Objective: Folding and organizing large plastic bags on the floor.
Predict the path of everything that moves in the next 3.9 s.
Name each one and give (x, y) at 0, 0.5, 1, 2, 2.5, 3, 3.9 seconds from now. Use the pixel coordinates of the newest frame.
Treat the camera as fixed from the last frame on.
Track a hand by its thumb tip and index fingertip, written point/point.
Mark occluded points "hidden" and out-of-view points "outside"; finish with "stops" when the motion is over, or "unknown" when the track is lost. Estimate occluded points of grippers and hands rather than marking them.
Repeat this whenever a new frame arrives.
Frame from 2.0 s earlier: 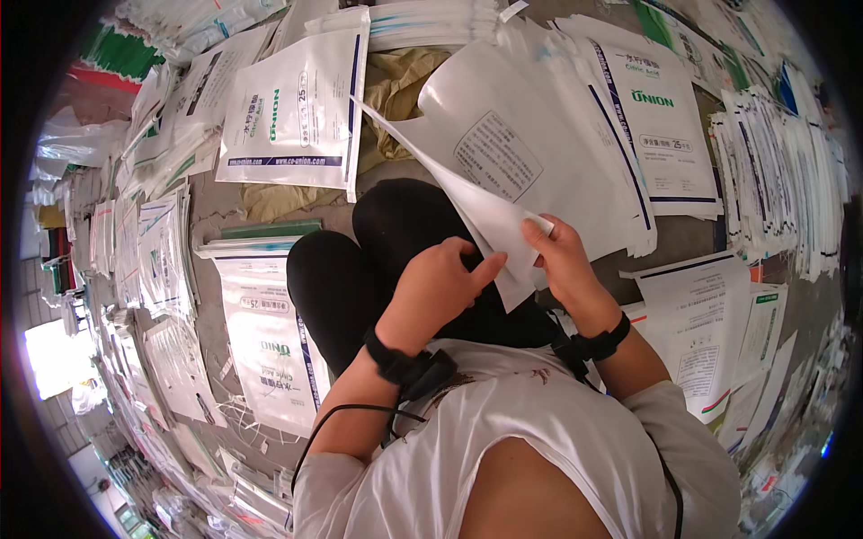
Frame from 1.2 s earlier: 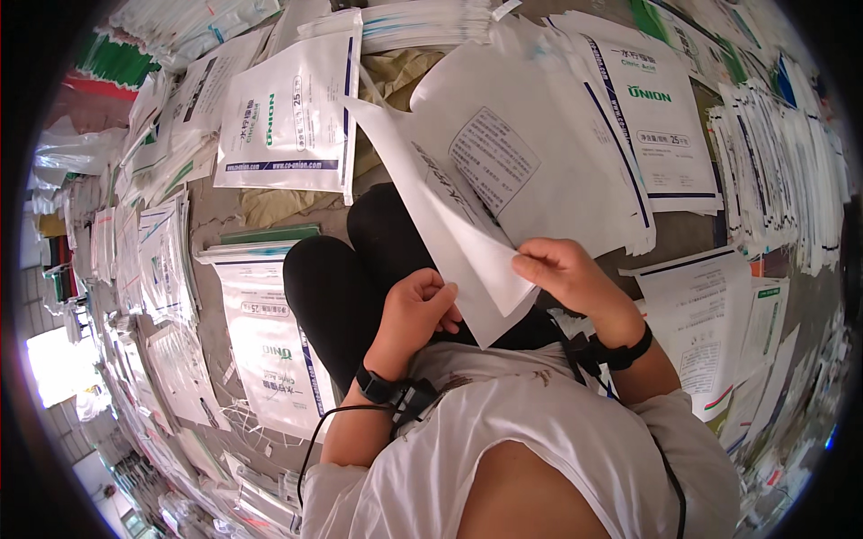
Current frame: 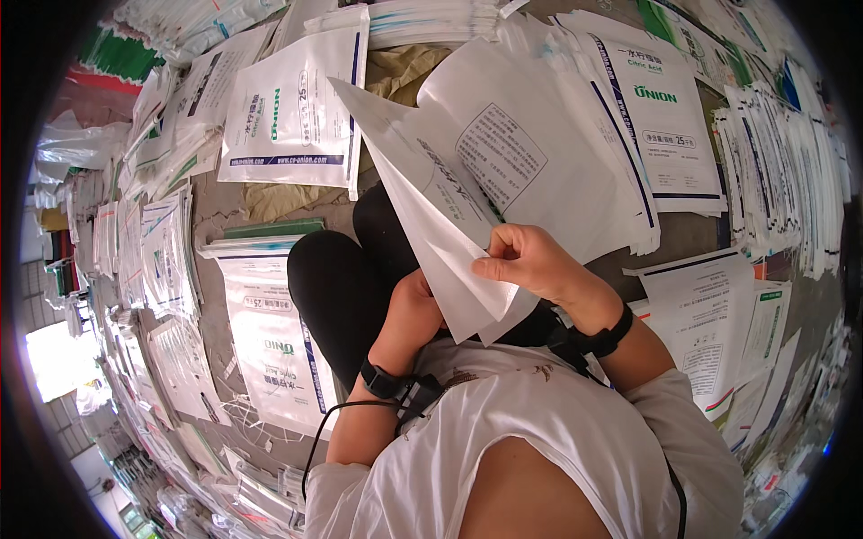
stack of white UNION plastic bags: (506, 175) (520, 181) (515, 185) (541, 183) (515, 185) (513, 180) (554, 175)
left hand: (460, 286)/(462, 275) (451, 283)/(454, 275) (454, 280)/(454, 275) (436, 228)/(426, 224) (432, 235)/(425, 232) (436, 232)/(429, 228) (400, 170)/(436, 191)
right hand: (477, 270)/(494, 269) (489, 292)/(479, 253) (504, 278)/(505, 269) (492, 322)/(476, 285) (598, 230)/(596, 238) (600, 220)/(593, 232) (515, 290)/(504, 268)

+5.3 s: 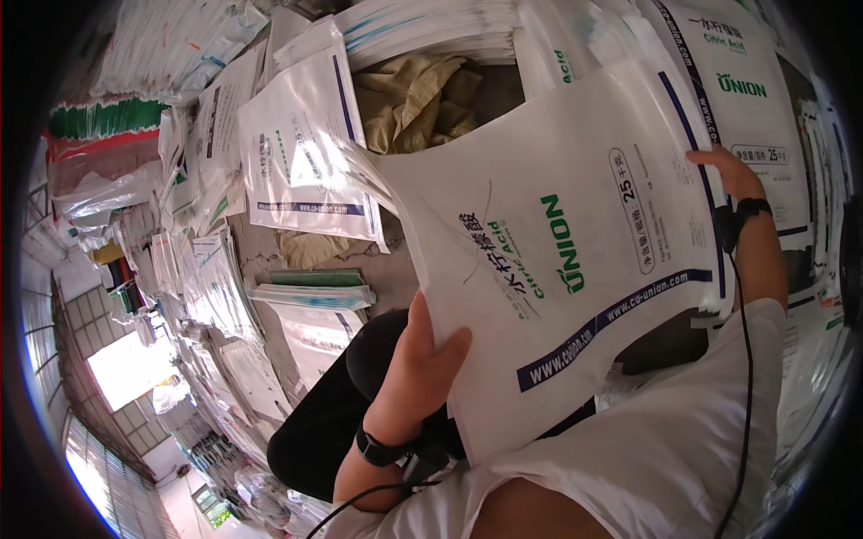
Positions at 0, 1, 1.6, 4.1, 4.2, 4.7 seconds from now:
stack of white UNION plastic bags: (560, 249) hidden (218, 513) (309, 410) (310, 408) (306, 403)
left hand: (466, 336)/(452, 285) (217, 338)/(196, 292) (215, 419)/(208, 404) (333, 478)/(326, 470) (334, 477)/(326, 467) (321, 462)/(315, 452)

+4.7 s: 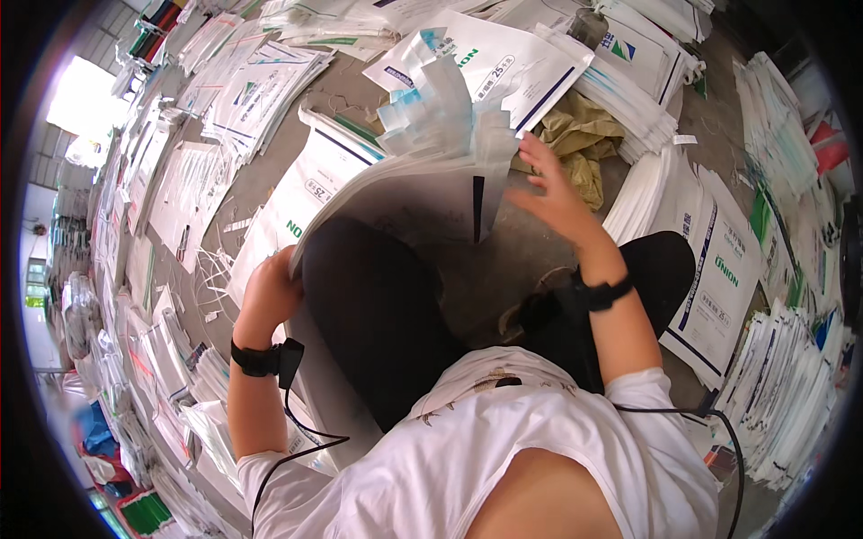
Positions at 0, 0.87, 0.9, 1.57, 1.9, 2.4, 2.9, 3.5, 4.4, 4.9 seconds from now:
stack of white UNION plastic bags: (378, 199) (367, 202) (363, 201) (384, 200) (417, 202) (434, 187) (435, 187) (448, 180) (444, 186) (457, 188)
left hand: (304, 275)/(307, 259) (259, 350)/(252, 339) (265, 346)/(257, 336) (281, 271)/(281, 260) (440, 163)/(434, 135) (459, 131)/(453, 124) (460, 135)/(448, 129) (483, 132)/(478, 125) (460, 128)/(443, 126) (450, 186)/(454, 142)
right hand: (508, 192)/(518, 147) (484, 177)/(481, 158) (478, 184)/(475, 165) (474, 183)/(469, 159) (472, 184)/(470, 154) (491, 187)/(504, 159) (486, 181)/(497, 164) (490, 175)/(522, 148) (501, 182)/(510, 163) (499, 180)/(513, 153)

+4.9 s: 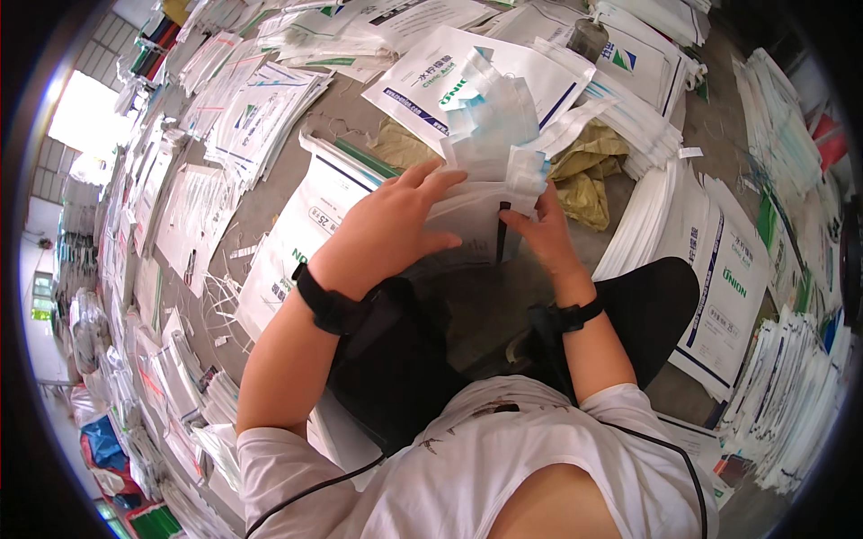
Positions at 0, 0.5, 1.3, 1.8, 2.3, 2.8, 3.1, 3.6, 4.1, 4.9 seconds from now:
left hand: (451, 231)/(454, 185) (453, 207)/(465, 183) (461, 208)/(483, 173) (461, 202)/(472, 192) (461, 202)/(464, 193) (466, 194)/(477, 172) (466, 196)/(482, 175) (464, 195)/(477, 181) (457, 189)/(476, 146) (439, 183)/(442, 141)
right hand: (502, 215)/(516, 186) (517, 214)/(525, 186) (525, 184)/(524, 162) (504, 195)/(497, 181) (520, 197)/(521, 177) (541, 196)/(537, 175) (540, 182)/(540, 165) (519, 185)/(519, 167) (528, 186)/(528, 173) (519, 188)/(522, 168)

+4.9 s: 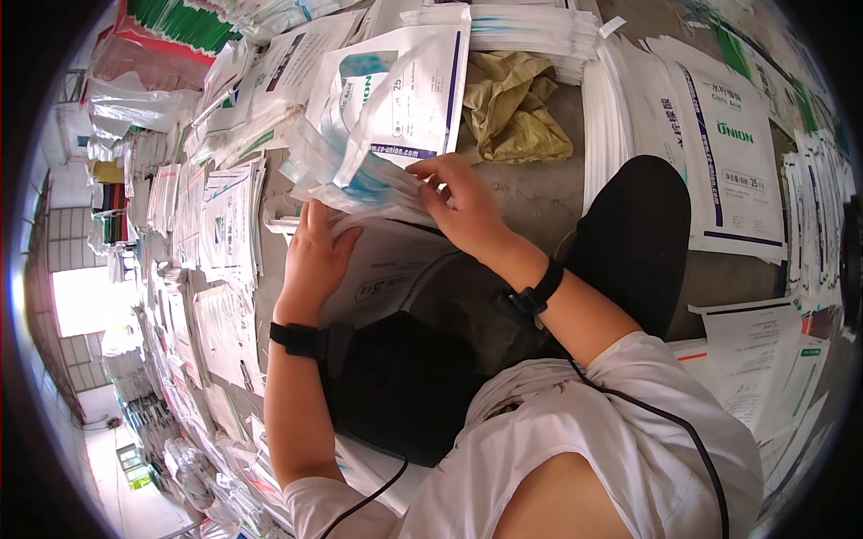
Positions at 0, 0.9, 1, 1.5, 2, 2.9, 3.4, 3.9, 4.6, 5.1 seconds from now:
stack of white UNION plastic bags: (380, 256) (376, 261) (375, 265) (378, 265) (380, 273) (373, 273) (378, 263) (388, 265) (410, 258) (439, 245)
left hand: (354, 229)/(331, 195) (357, 235)/(350, 206) (355, 234)/(350, 210) (345, 241)/(338, 213) (351, 259)/(343, 222) (348, 250)/(345, 224) (360, 236)/(352, 213) (370, 237)/(369, 213) (393, 239)/(395, 204) (402, 232)/(407, 206)
right hand: (424, 189)/(414, 170) (425, 219)/(413, 205) (426, 223)/(415, 211) (406, 210)/(405, 183) (409, 230)/(394, 182) (411, 223)/(407, 202) (410, 195)/(408, 180) (423, 195)/(411, 188) (439, 220)/(444, 175) (484, 169)/(473, 148)

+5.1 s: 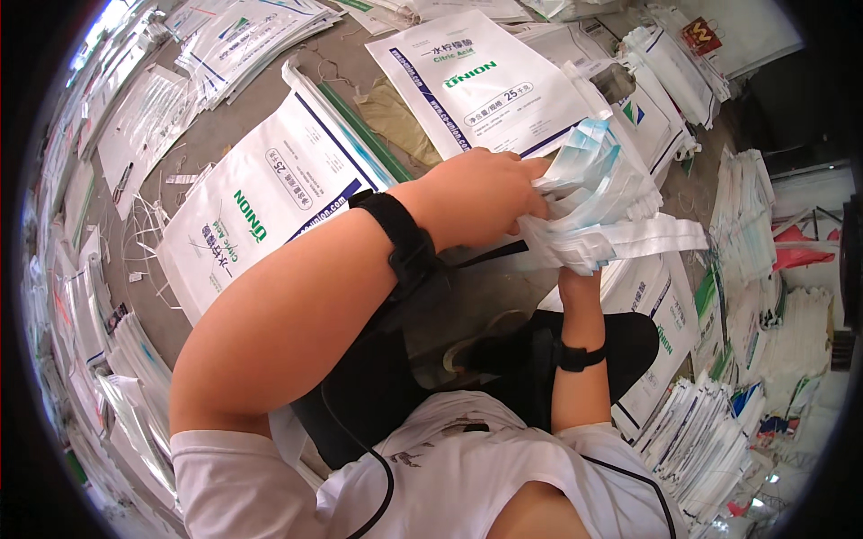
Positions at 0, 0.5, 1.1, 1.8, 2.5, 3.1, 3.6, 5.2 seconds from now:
stack of white UNION plastic bags: (492, 256) (488, 246) (484, 242) (474, 243) (449, 219) (454, 211) (456, 212) (476, 236)
left hand: (511, 230)/(537, 218) (516, 219)/(544, 201) (510, 207)/(527, 187) (502, 205)/(521, 187) (459, 187)/(456, 178) (468, 156)/(478, 124) (502, 160)/(493, 142) (538, 185)/(514, 166)
right hand: (562, 235)/(566, 214) (554, 228)/(552, 209) (546, 211)/(554, 194) (545, 233)/(551, 202) (501, 222)/(512, 202) (499, 224)/(531, 200) (504, 226)/(527, 209) (521, 229)/(530, 215)

